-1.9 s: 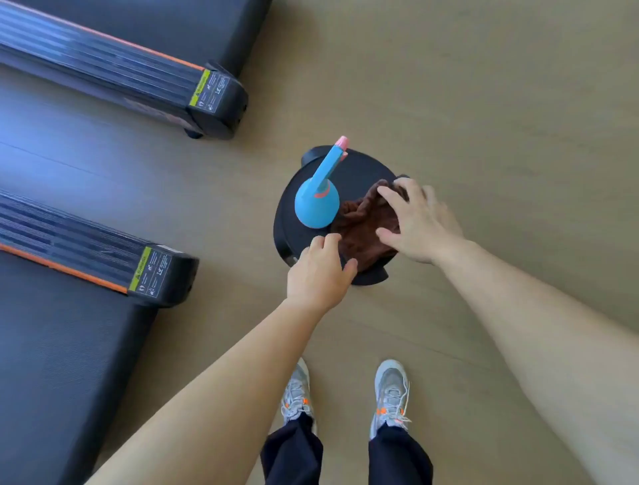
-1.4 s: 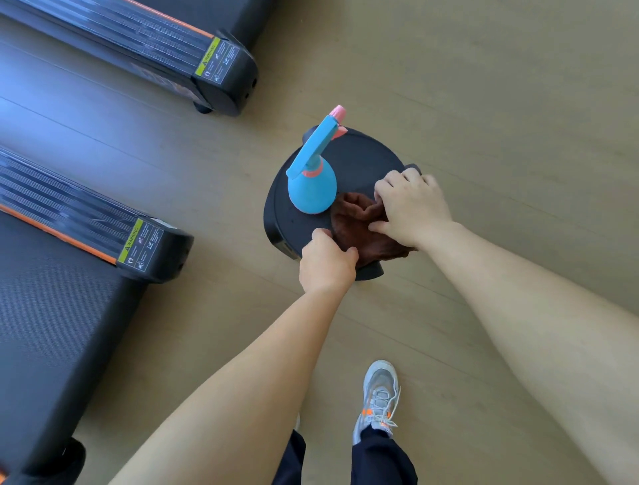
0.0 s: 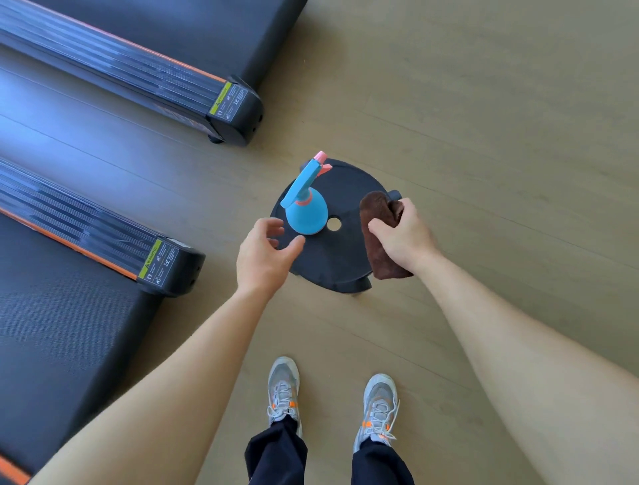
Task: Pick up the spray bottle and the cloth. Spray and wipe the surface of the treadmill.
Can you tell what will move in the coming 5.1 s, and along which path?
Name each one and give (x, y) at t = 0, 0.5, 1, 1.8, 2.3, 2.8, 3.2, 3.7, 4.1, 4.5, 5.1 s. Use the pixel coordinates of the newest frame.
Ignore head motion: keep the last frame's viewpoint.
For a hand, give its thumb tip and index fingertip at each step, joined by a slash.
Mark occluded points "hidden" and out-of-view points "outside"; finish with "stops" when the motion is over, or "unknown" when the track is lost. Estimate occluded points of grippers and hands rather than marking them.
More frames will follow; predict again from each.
blue and pink spray bottle: (306, 204) (313, 196) (158, 259) hidden outside hidden hidden hidden outside outside outside
brown cloth: (382, 236) (372, 234) (269, 248) hidden outside hidden hidden hidden outside outside outside
left hand: (302, 235)/(284, 222) (325, 184)/(321, 186) (159, 217)/(152, 214) unknown
right hand: (371, 219)/(385, 214) (359, 212)/(366, 203) (213, 233)/(251, 211) unknown

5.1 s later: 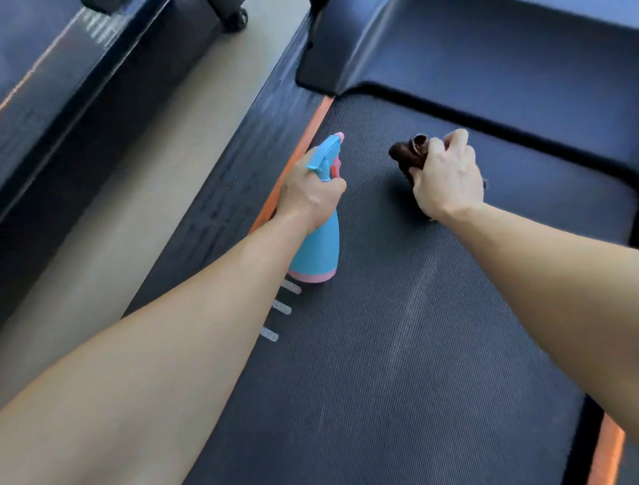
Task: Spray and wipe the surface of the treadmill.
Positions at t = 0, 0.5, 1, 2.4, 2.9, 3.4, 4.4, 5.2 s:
blue and pink spray bottle: (318, 225) (318, 220) (304, 204) (266, 211) (264, 198) (258, 201) (300, 214) (328, 227)
brown cloth: (424, 163) (414, 171) (415, 172) (350, 148) (344, 149) (337, 158) (379, 183) (418, 229)
left hand: (332, 182)/(342, 155) (344, 183)/(344, 166) (338, 163)/(338, 141) (304, 167)/(304, 146) (299, 153)/(303, 132) (298, 159)/(305, 127) (342, 175)/(348, 153) (382, 199)/(381, 189)
right hand: (416, 170)/(433, 157) (391, 177)/(423, 155) (393, 179)/(420, 157) (334, 158)/(339, 137) (332, 160)/(330, 138) (327, 169)/(323, 146) (369, 196)/(368, 167) (406, 247)/(412, 212)

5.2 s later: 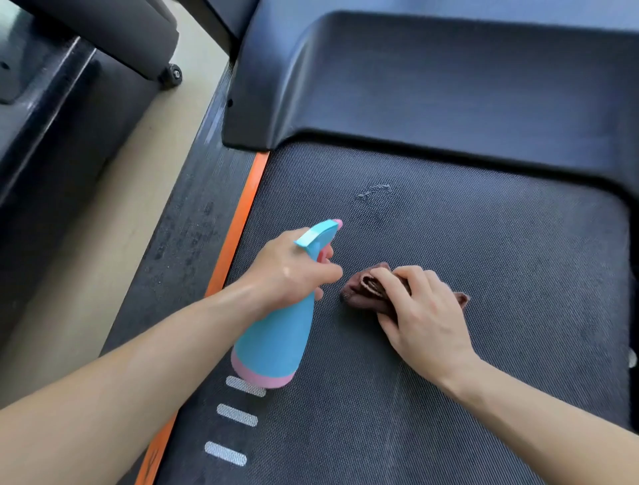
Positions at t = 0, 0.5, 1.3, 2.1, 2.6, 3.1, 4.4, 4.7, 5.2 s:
blue and pink spray bottle: (281, 318) (247, 340) (241, 314) (206, 329) (165, 393) (173, 414) (158, 381) (167, 377) (176, 373)
brown cloth: (389, 291) (404, 202) (375, 173) (311, 284) (288, 286) (303, 338) (265, 301) (273, 255) (282, 261)
left hand: (338, 271)/(336, 256) (299, 281)/(303, 245) (287, 255)/(293, 218) (247, 268)/(250, 246) (205, 320)/(213, 296) (220, 344)/(225, 316) (196, 310)/(197, 274) (204, 312)/(205, 280) (213, 308)/(214, 285)
right hand: (380, 313)/(378, 271) (387, 210)/(399, 177) (353, 178)/(370, 158) (292, 296)/(296, 269) (265, 303)/(271, 273) (291, 357)/(285, 326) (250, 311)/(250, 292) (255, 264)/(258, 239) (265, 271)/(266, 246)

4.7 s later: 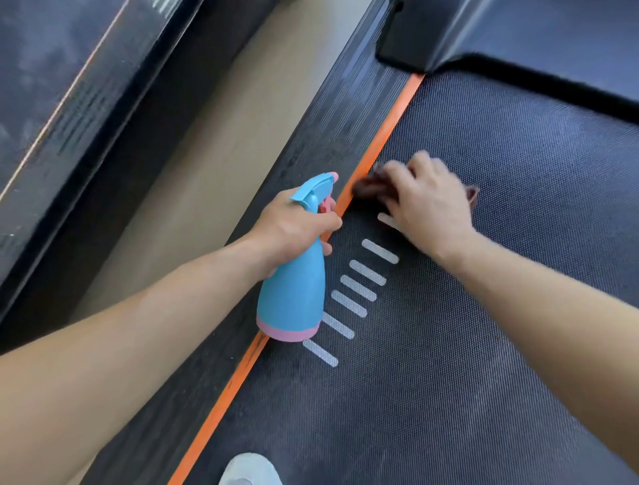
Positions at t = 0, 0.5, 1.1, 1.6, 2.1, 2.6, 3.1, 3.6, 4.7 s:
blue and pink spray bottle: (296, 272) (302, 271) (435, 241) (552, 280) (590, 283) (550, 272) (548, 226) (515, 229) (511, 255)
brown cloth: (403, 188) (412, 196) (594, 258) outside outside outside outside outside outside
left hand: (340, 223)/(342, 195) (350, 222)/(349, 202) (524, 210)/(541, 165) outside outside outside outside (622, 200)/(610, 178) (621, 229)/(616, 203)
right hand: (382, 193)/(392, 168) (391, 202)/(398, 177) (574, 264)/(578, 235) outside outside outside outside (620, 281)/(617, 252) outside

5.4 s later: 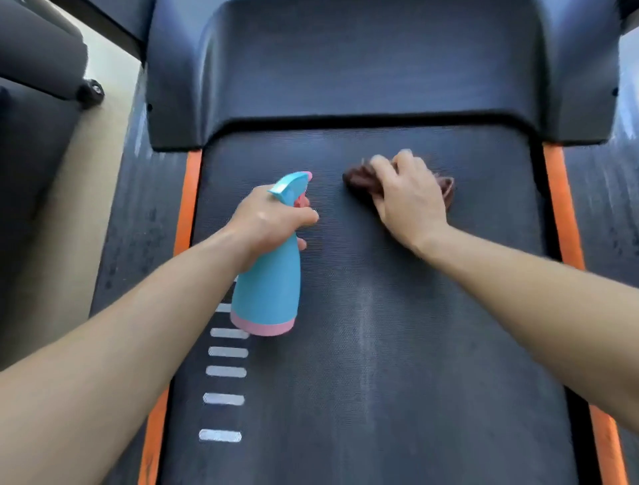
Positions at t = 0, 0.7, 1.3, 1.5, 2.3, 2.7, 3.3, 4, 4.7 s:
blue and pink spray bottle: (271, 267) (279, 296) (255, 428) (241, 451) (207, 441) (209, 414) (207, 390) (234, 385) (214, 403)
brown cloth: (389, 182) (390, 251) (418, 262) (415, 251) (373, 243) (364, 253) (364, 290) (381, 340) (330, 378)
left hand: (317, 217)/(310, 198) (335, 250)/(329, 232) (321, 368)/(305, 369) (308, 391)/(296, 384) (265, 384)/(276, 359) (252, 351)/(255, 319) (232, 326)/(233, 285) (274, 326)/(275, 303) (244, 342)/(244, 332)
right hand: (375, 188)/(378, 166) (378, 263)/(374, 236) (403, 273)/(409, 243) (400, 261)/(407, 230) (355, 256)/(359, 228) (348, 259)/(345, 236) (358, 304)/(348, 274) (374, 354)/(361, 331) (319, 392)/(301, 376)

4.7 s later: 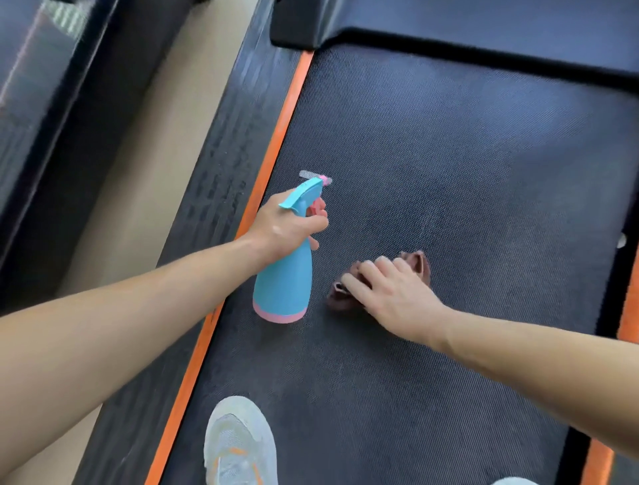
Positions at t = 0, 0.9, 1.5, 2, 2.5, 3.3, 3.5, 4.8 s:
blue and pink spray bottle: (287, 262) (358, 218) (502, 174) (476, 187) (435, 231) (462, 170) (463, 159) (473, 177)
brown cloth: (377, 280) (487, 186) (549, 242) (548, 240) (539, 266) (607, 115) (610, 121) (626, 123)
left hand: (320, 223)/(322, 215) (414, 184)/(428, 151) (584, 156)/(577, 147) (556, 173)/(550, 162) (509, 230)/(497, 218) (540, 148)/(559, 119) (540, 131)/(568, 97) (552, 151)/(568, 130)
right hand: (365, 288)/(353, 272) (471, 198)/(482, 168) (532, 247)/(552, 220) (528, 248)/(551, 219) (521, 275)/(540, 244) (605, 114)/(619, 98) (601, 127)/(622, 108) (619, 123)/(638, 110)

